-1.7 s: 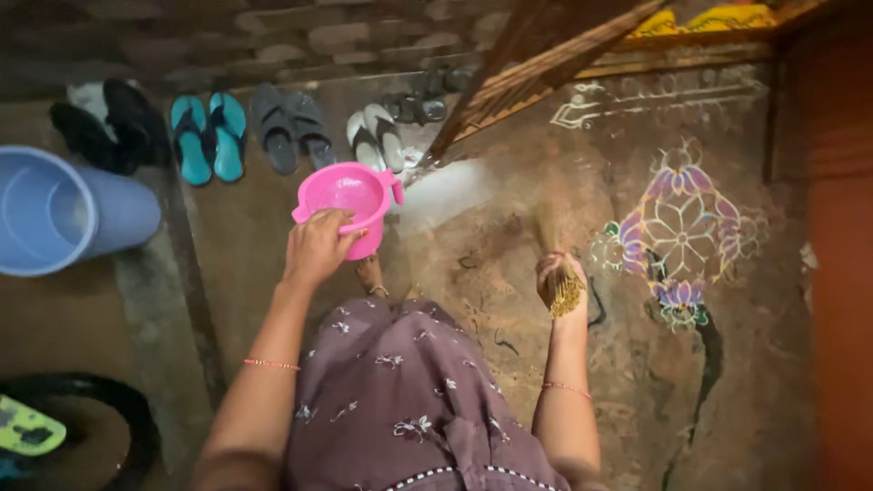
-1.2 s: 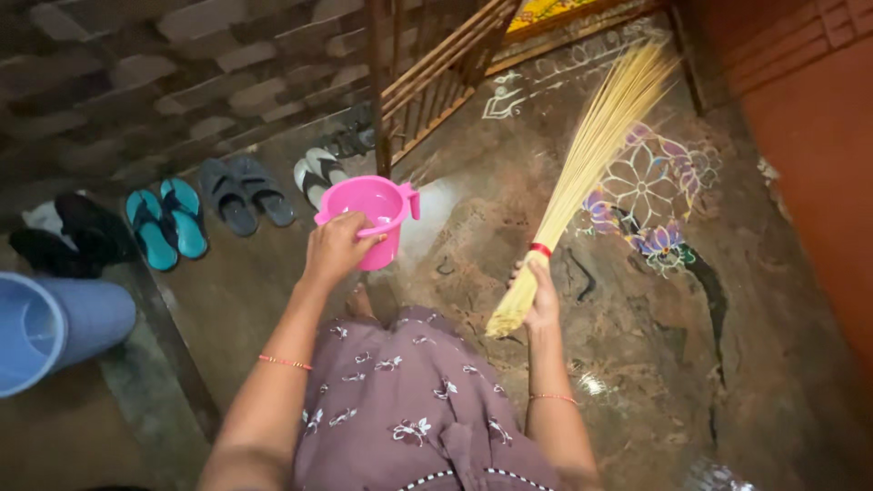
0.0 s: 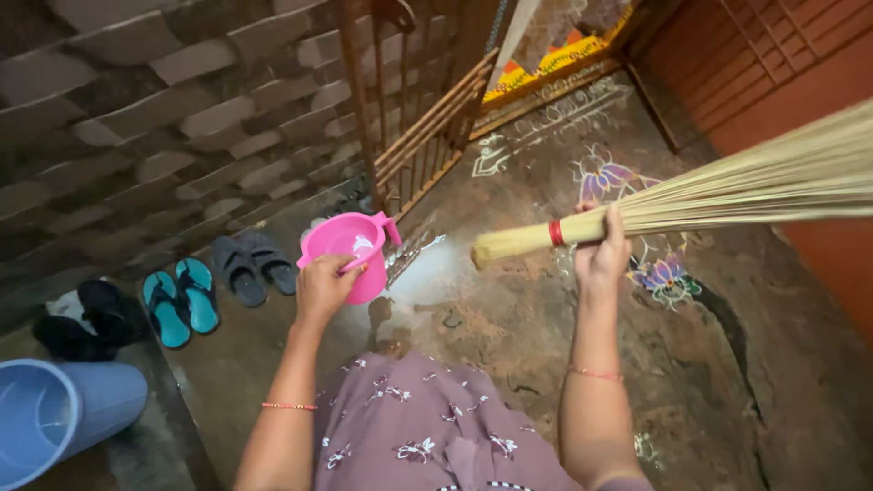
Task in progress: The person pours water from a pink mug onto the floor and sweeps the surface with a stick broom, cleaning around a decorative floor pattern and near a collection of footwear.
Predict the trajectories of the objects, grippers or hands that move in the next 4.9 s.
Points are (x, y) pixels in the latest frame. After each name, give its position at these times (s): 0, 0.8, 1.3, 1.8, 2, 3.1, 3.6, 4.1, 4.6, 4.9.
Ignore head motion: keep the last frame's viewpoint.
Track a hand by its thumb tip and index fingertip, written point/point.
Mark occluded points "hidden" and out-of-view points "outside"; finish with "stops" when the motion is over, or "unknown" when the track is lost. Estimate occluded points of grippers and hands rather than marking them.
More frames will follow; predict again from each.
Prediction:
pink plastic mug: (348, 255) (246, 241) (168, 283) (228, 240) (279, 225) (390, 266) (403, 261) (513, 180) (412, 269) (443, 279)
stick broom with red band: (675, 202) (487, 60) outside (508, 95) (571, 166) (519, 292) (504, 305) (530, 316) (535, 319) (554, 333)
left hand: (363, 266)/(354, 259) (265, 249)/(254, 247) (194, 290)/(186, 290) (250, 255)/(241, 252) (296, 247)/(287, 234) (396, 288)/(390, 282) (411, 272)/(405, 269) (510, 205)/(508, 202) (421, 276)/(412, 274) (458, 276)/(452, 268)
right hand: (612, 210)/(602, 204) (439, 28)/(447, 15) outside (500, 57)/(519, 54) (585, 148)/(588, 144) (518, 369)/(527, 368) (538, 379)/(544, 372) (556, 388)/(565, 371) (564, 397)/(569, 391) (578, 405)/(583, 395)

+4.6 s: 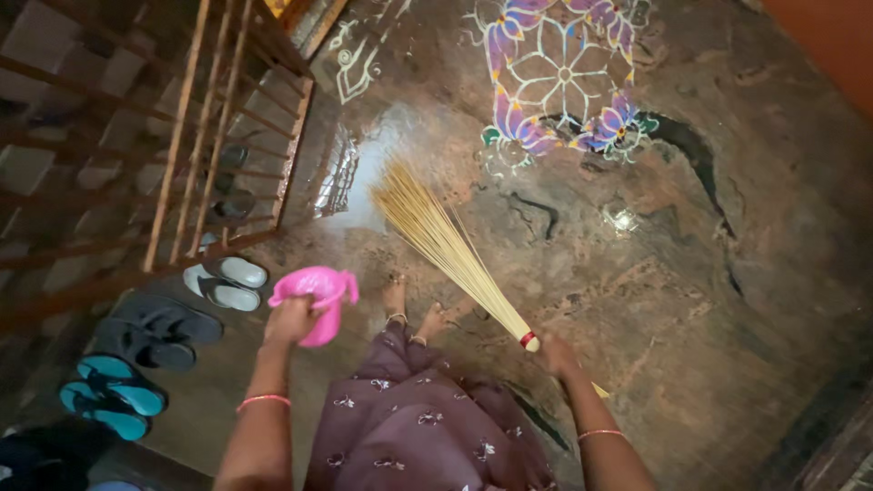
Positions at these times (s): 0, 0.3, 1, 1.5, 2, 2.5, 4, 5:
pink plastic mug: (312, 300) (355, 286) (402, 162) (354, 242) (356, 288) (361, 280) (353, 213) (367, 204)
stick broom with red band: (475, 277) (498, 286) (504, 272) (473, 264) (459, 266) (450, 290) (455, 139) (458, 183)
left hand: (325, 305)/(317, 302) (369, 277)/(361, 263) (398, 194)/(404, 184) (372, 265)/(370, 261) (375, 305)/(368, 300) (382, 297)/(376, 295) (370, 236)/(371, 237) (383, 229)/(383, 230)
right hand: (524, 357)/(530, 342) (540, 363)/(544, 343) (545, 356)/(543, 336) (527, 340)/(530, 315) (507, 293)/(519, 295) (512, 339)/(509, 332) (472, 207)/(474, 202) (501, 240)/(498, 227)

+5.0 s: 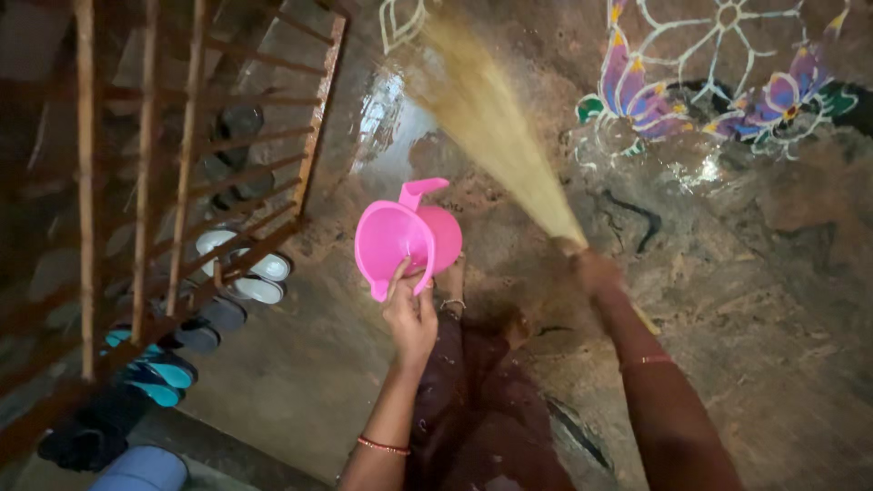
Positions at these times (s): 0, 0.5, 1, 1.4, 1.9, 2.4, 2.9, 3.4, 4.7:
pink plastic mug: (405, 243) (425, 303) (456, 326) (456, 333) (488, 318) (459, 338) (388, 346) (469, 288) (604, 218)
stick broom with red band: (529, 177) (514, 223) (635, 238) (623, 297) (607, 258) (620, 255) (542, 167) (604, 164) (662, 103)
left hand: (424, 281)/(424, 282) (450, 338)/(447, 336) (477, 363)/(473, 360) (476, 366)/(474, 365) (504, 358)/(503, 352) (483, 374)/(476, 369) (421, 400)/(413, 394) (496, 337)/(492, 327) (628, 269)/(623, 263)
right hand: (575, 263)/(575, 243) (569, 316)/(564, 298) (669, 324)/(657, 301) (694, 355)/(700, 345) (658, 335)/(644, 314) (543, 331)/(567, 311) (516, 235)/(548, 207) (546, 241)/(569, 211) (607, 180)/(620, 152)

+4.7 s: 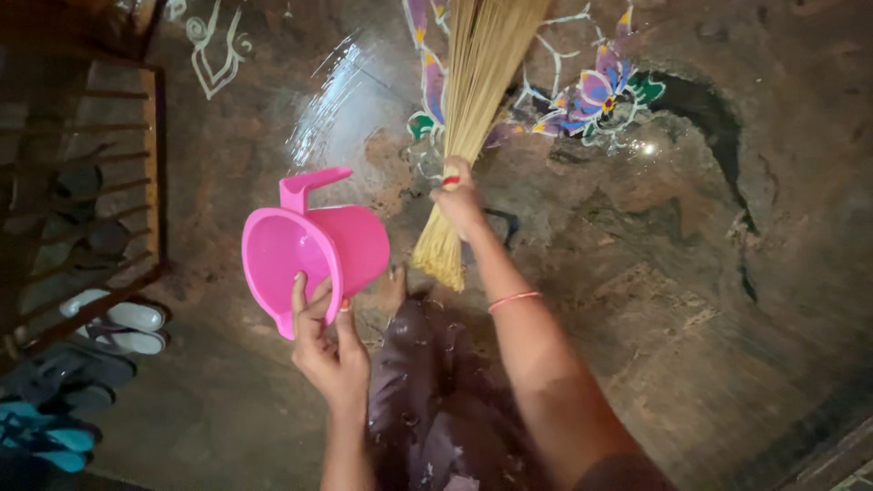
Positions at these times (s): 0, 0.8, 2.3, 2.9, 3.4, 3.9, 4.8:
pink plastic mug: (312, 259) (338, 160) (326, 102) (336, 100) (371, 115) (398, 131) (363, 152)
stick broom with red band: (469, 123) (525, 101) outside (488, 32) (570, 65) (484, 132) (566, 77)
left hand: (344, 302)/(341, 297) (366, 181)/(348, 170) (353, 124)/(353, 118) (361, 125)/(361, 122) (389, 142)/(388, 142) (413, 163)/(414, 160) (382, 185)/(378, 181)
right hand: (436, 199)/(446, 171) (519, 204)/(520, 170) (445, 78)/(448, 36) (466, 146)/(476, 112) (551, 149)/(559, 130) (526, 219)/(520, 201) (503, 126)/(530, 108)

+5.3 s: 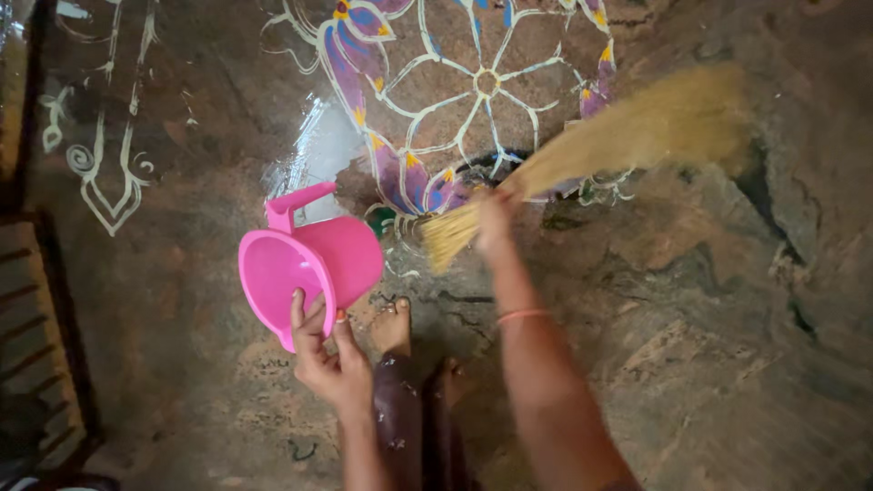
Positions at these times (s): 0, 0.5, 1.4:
pink plastic mug: (308, 270) (328, 261) (343, 222)
stick broom with red band: (573, 157) (411, 201) (419, 109)
left hand: (338, 310)/(331, 305) (356, 299)/(354, 294) (375, 261)/(374, 253)
right hand: (484, 193)/(512, 176) (472, 320)/(463, 298) (436, 209)/(433, 171)

